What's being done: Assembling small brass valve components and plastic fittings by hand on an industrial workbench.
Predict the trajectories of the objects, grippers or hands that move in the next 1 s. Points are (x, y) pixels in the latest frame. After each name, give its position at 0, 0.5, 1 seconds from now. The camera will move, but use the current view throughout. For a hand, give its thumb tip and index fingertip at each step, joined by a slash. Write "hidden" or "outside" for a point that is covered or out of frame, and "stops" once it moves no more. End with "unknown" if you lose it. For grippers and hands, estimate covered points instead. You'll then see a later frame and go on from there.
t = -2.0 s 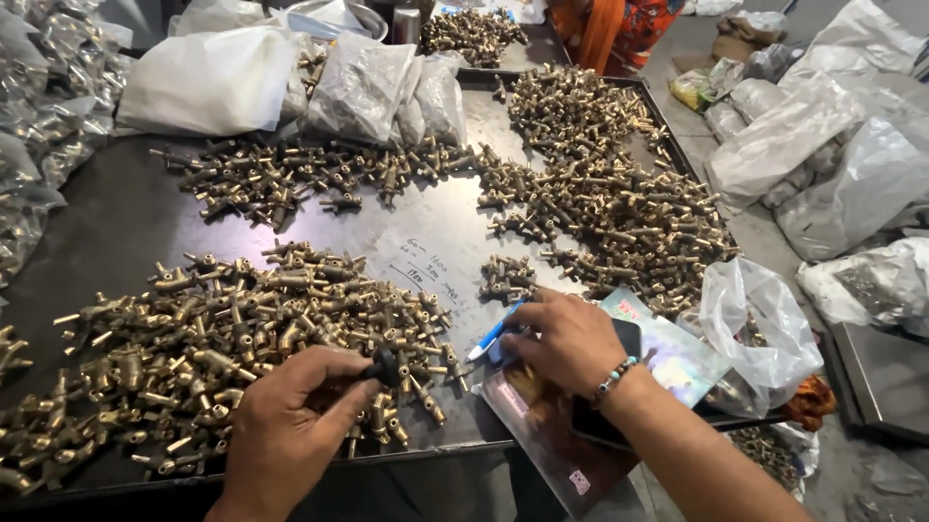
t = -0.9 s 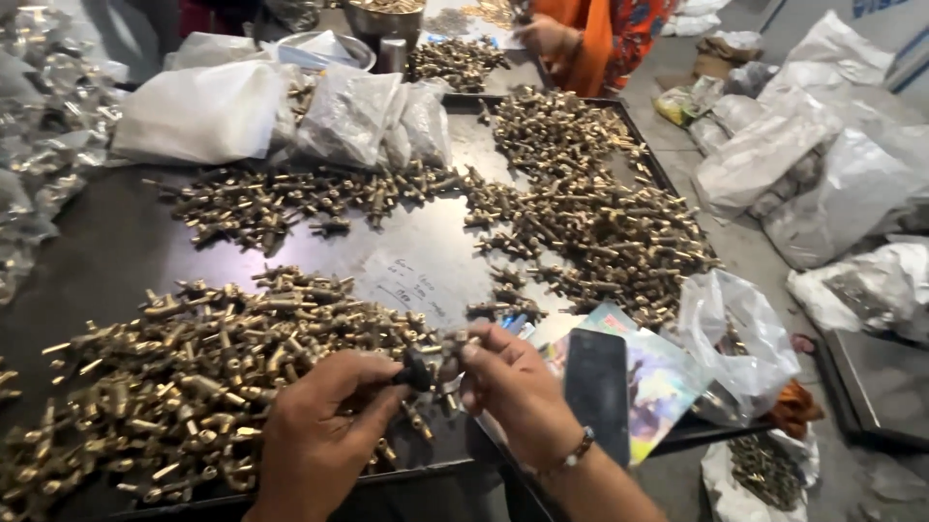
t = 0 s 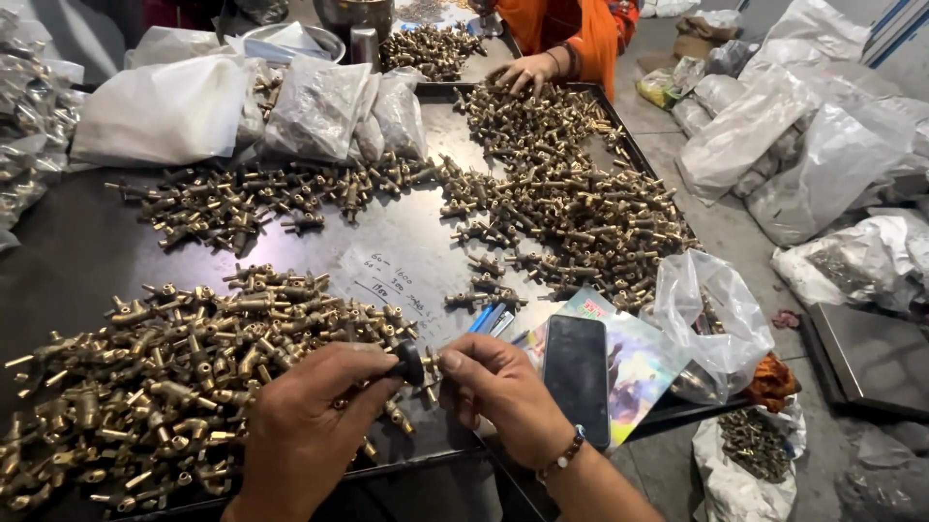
black plastic knob: (409, 364) (410, 379) (431, 361)
small brass valve: (433, 371) (430, 380) (448, 351)
left hand: (389, 380)/(385, 358) (387, 394)/(388, 376) (413, 376)/(404, 358)
right hand: (451, 355)/(440, 371) (441, 384)/(431, 371) (453, 332)/(447, 359)

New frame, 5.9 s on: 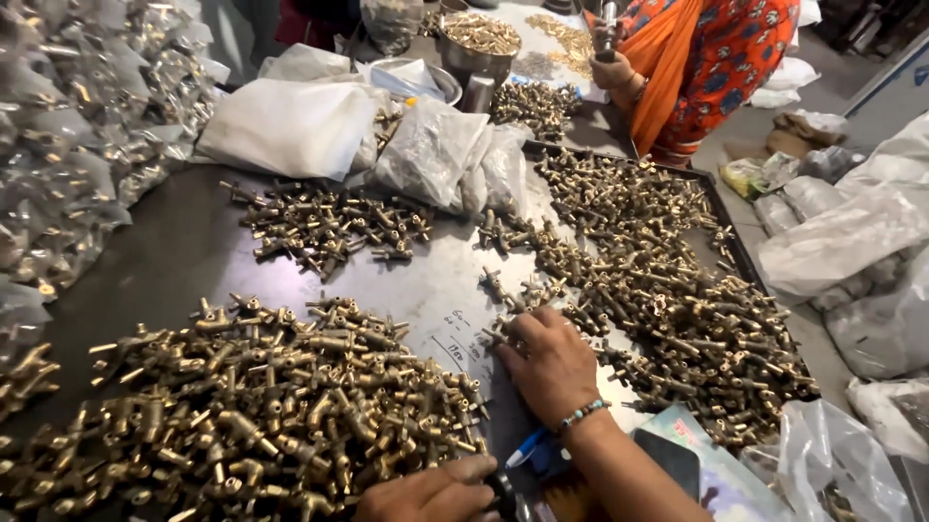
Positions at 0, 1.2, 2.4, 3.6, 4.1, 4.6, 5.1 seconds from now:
black plastic knob: (502, 494) outside (397, 463) (472, 495) (362, 437) (429, 475) (491, 484)
small brass valve: (501, 335) outside hidden hidden hidden hidden hidden
small brass valve: hidden hidden (518, 320) (493, 484) hidden hidden hidden
small brass valve: hidden hidden hidden hidden hidden (548, 352) (511, 467)
left hand: (490, 513)/(480, 494) outside (382, 486)/(374, 462) (450, 511)/(458, 482) (338, 454)/(330, 425) (406, 499)/(404, 467) (465, 503)/(469, 469)
right hand: (499, 350)/(516, 337) outside (510, 331)/(528, 325) (508, 495)/(504, 475) (517, 406)/(533, 364) (543, 370)/(547, 362) (536, 489)/(514, 467)

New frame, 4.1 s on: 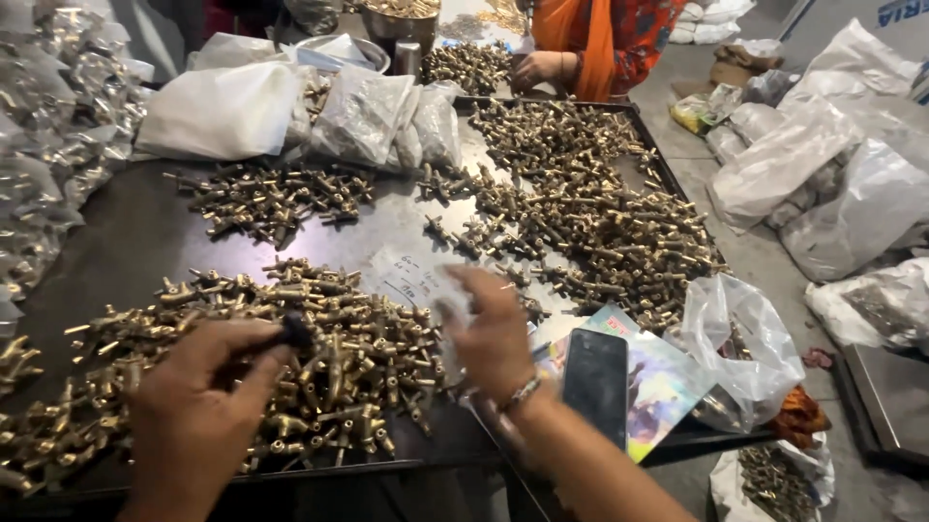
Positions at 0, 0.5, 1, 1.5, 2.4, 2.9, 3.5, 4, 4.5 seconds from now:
black plastic knob: (296, 335) (354, 352) (396, 341) (394, 374) (321, 327) (348, 314) (378, 373) (381, 424) (281, 365)
small brass valve: hidden (469, 264) (425, 340) (413, 369) hidden hidden hidden hidden hidden
small brass valve: (437, 229) (437, 229) (437, 229) (437, 229) (428, 225) (394, 314) (408, 367) (419, 414) hidden
left hand: (276, 350)/(266, 328) (337, 373)/(331, 348) (377, 358)/(376, 332) (375, 384)/(384, 366) (306, 345)/(298, 323) (331, 333)/(326, 310) (355, 390)/(351, 363) (353, 449)/(363, 425) (262, 384)/(250, 360)
right hand: (437, 303)/(446, 268) (466, 280)/(471, 274) (446, 350)/(430, 342) (426, 382)/(420, 365) (430, 232)/(438, 219) (424, 296)/(403, 302) (425, 377)/(417, 360) (426, 403)/(435, 428) (455, 290)/(460, 261)

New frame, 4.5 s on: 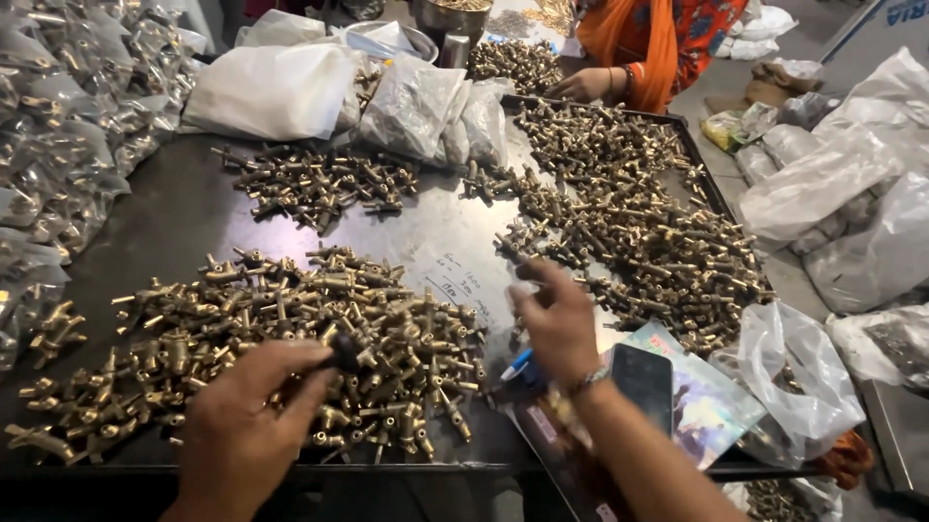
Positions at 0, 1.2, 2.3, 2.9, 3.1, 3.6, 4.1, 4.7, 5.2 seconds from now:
black plastic knob: (344, 352) (427, 339) (476, 381) (474, 403) (454, 406) (490, 418) (477, 408) (411, 364) (443, 377)
small brass valve: hidden (507, 302) (494, 377) (490, 398) (472, 404) (501, 403) (493, 400) (436, 209) hidden
left hand: (325, 370)/(315, 345) (410, 359)/(406, 333) (454, 399)/(453, 371) (453, 423)/(462, 400) (438, 407)/(443, 394) (460, 435)/(474, 415) (454, 420)/(461, 406) (395, 382)/(390, 357) (427, 396)/(423, 371)
right hand: (509, 292)/(515, 262) (515, 315)/(510, 292) (516, 378)/(498, 374) (510, 395)/(493, 393) (492, 425)/(484, 405) (512, 407)/(497, 425) (507, 404)/(494, 420) (549, 220)/(552, 199) (522, 313)/(523, 309)

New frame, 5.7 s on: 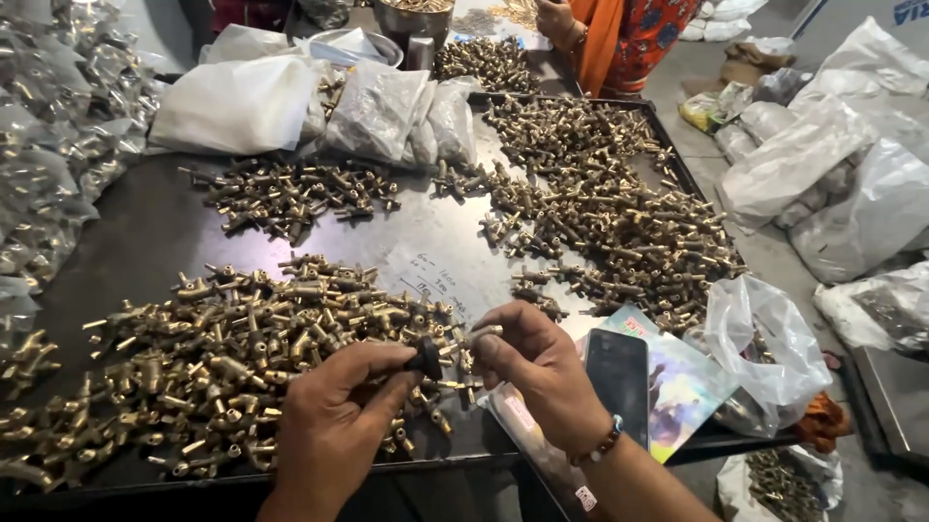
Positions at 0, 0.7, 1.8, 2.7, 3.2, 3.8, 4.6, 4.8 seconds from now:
black plastic knob: (428, 358) (442, 385) (432, 365) (454, 343) (452, 393) (399, 372) (436, 380) (445, 356)
small brass valve: (470, 341) (468, 380) hidden hidden hidden hidden hidden hidden
small brass valve: hidden (527, 290) (524, 282) (481, 334) (479, 389) hidden hidden hidden
small brass valve: hidden hidden hidden (558, 311) (558, 311) (558, 294) (559, 278) (508, 327)
left hand: (410, 380)/(409, 358) (424, 396)/(429, 388) (418, 378)/(413, 357) (436, 360)/(432, 341) (430, 392)/(437, 387) (384, 391)/(376, 371) (419, 400)/(414, 379) (424, 377)/(418, 360)
right hand: (488, 341)/(484, 330) (484, 384)/(480, 370) (521, 303)/(538, 283) (497, 336)/(488, 325) (483, 403)/(482, 381) (492, 281)/(483, 264) (554, 266)/(557, 273) (532, 322)/(519, 316)

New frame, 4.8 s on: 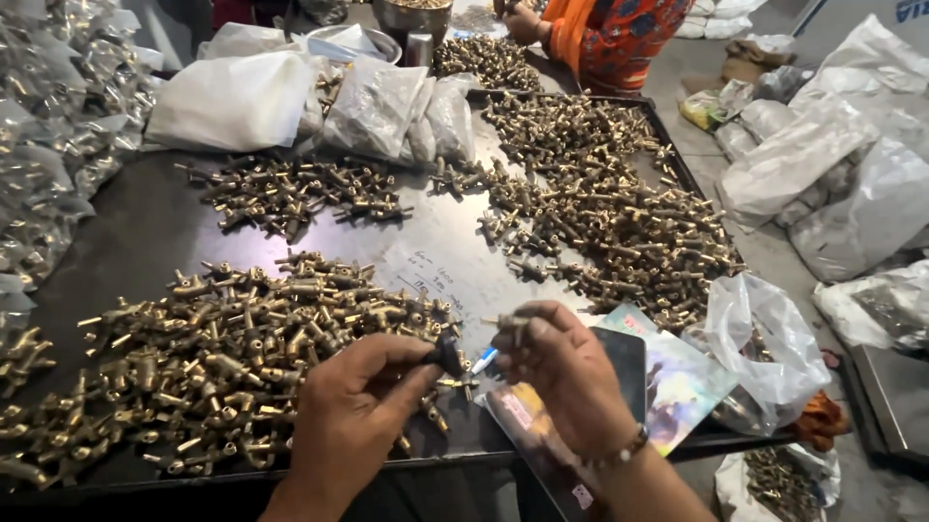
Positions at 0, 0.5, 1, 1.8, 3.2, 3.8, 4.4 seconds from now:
black plastic knob: (447, 355) (468, 406) (468, 418) (377, 357) (456, 311) (424, 326) (363, 317)
small brass valve: (511, 326) (489, 406) (488, 413) hidden hidden hidden hidden
small brass valve: hidden hidden hidden hidden (480, 305) (455, 319) (449, 216)
left hand: (426, 376)/(421, 359) (445, 425)/(447, 401) (449, 437)/(448, 415) (359, 373)/(354, 346) (437, 328)/(431, 308) (400, 330)/(408, 323) (351, 337)/(335, 317)
right hand: (535, 321)/(521, 316) (511, 425)/(505, 402) (501, 408)/(490, 404) (426, 216)/(439, 182) (503, 300)/(483, 300) (475, 321)/(455, 307) (464, 230)/(451, 209)

